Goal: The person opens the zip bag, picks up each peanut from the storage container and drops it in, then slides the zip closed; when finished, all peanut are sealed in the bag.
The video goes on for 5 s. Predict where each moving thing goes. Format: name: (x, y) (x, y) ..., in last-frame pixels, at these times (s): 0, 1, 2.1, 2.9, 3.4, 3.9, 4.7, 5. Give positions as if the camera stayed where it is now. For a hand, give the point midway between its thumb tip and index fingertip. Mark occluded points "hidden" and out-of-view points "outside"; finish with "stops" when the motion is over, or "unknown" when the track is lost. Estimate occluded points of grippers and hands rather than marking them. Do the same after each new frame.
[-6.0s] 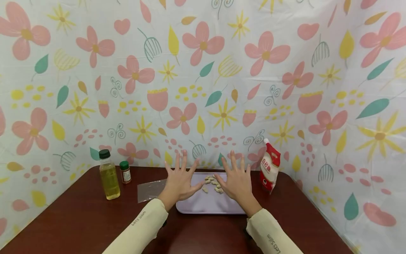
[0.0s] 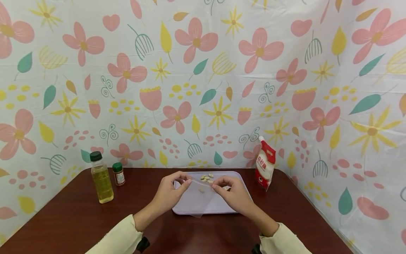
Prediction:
clear plastic zip bag: (198, 198) (200, 197) (200, 200) (200, 203) (200, 205) (201, 206) (200, 210) (199, 209)
left hand: (199, 180) (203, 181) (207, 184) (207, 189) (208, 191) (208, 191) (207, 188) (204, 185)
right hand: (218, 186) (213, 186) (211, 187) (209, 192) (210, 194) (212, 195) (210, 190) (210, 190)

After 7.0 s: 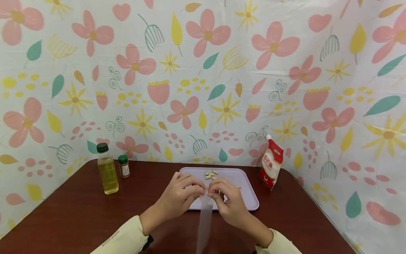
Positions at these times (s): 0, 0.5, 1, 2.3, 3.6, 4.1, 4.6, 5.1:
clear plastic zip bag: (204, 223) (203, 225) (194, 211) (199, 222) (196, 212) (195, 212) stops
left hand: (210, 195) (211, 198) (206, 194) (202, 200) (207, 202) (211, 206) stops
right hand: (215, 195) (216, 198) (221, 198) (215, 205) (217, 208) (214, 211) (211, 216) (211, 214)

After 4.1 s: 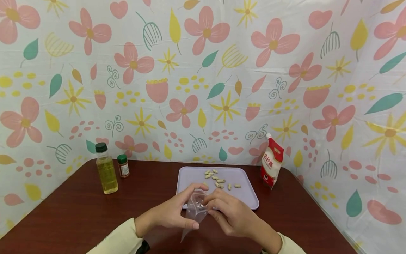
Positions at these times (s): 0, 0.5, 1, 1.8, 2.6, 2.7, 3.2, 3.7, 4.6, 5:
clear plastic zip bag: (193, 212) (192, 210) (191, 210) (191, 208) (190, 206) (190, 206) (190, 203) (192, 199) stops
left hand: (210, 206) (212, 205) (213, 205) (211, 202) (210, 200) (210, 200) (210, 200) (210, 197) (213, 197) (213, 195)

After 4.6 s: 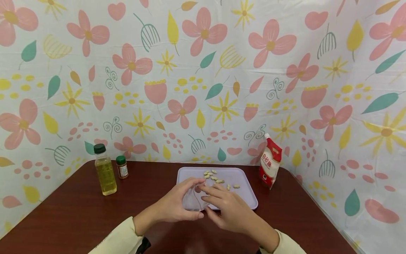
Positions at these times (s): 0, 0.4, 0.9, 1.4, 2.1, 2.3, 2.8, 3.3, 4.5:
clear plastic zip bag: (191, 200) (191, 199) (190, 199) (189, 199) (188, 197) (187, 197) (183, 194) (181, 192) (179, 192)
left hand: (211, 197) (212, 195) (209, 196) (208, 196) (206, 195) (204, 194) (201, 192) (198, 190) (195, 190)
right hand: (209, 204) (211, 206) (211, 204) (211, 206) (214, 201) (216, 199) (219, 189) (220, 183) (215, 181)

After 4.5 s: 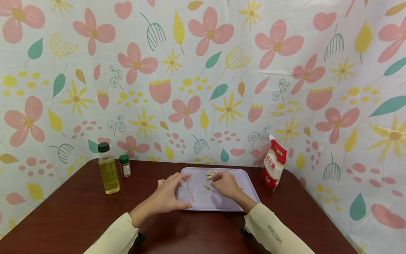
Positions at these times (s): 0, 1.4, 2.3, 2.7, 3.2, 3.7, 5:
peanut in shell: (207, 187) (206, 186) (206, 187) (206, 185) (207, 181) (209, 181) (195, 188)
right hand: (218, 182) (214, 188) (213, 188) (214, 185) (215, 183) (218, 182) (204, 189)

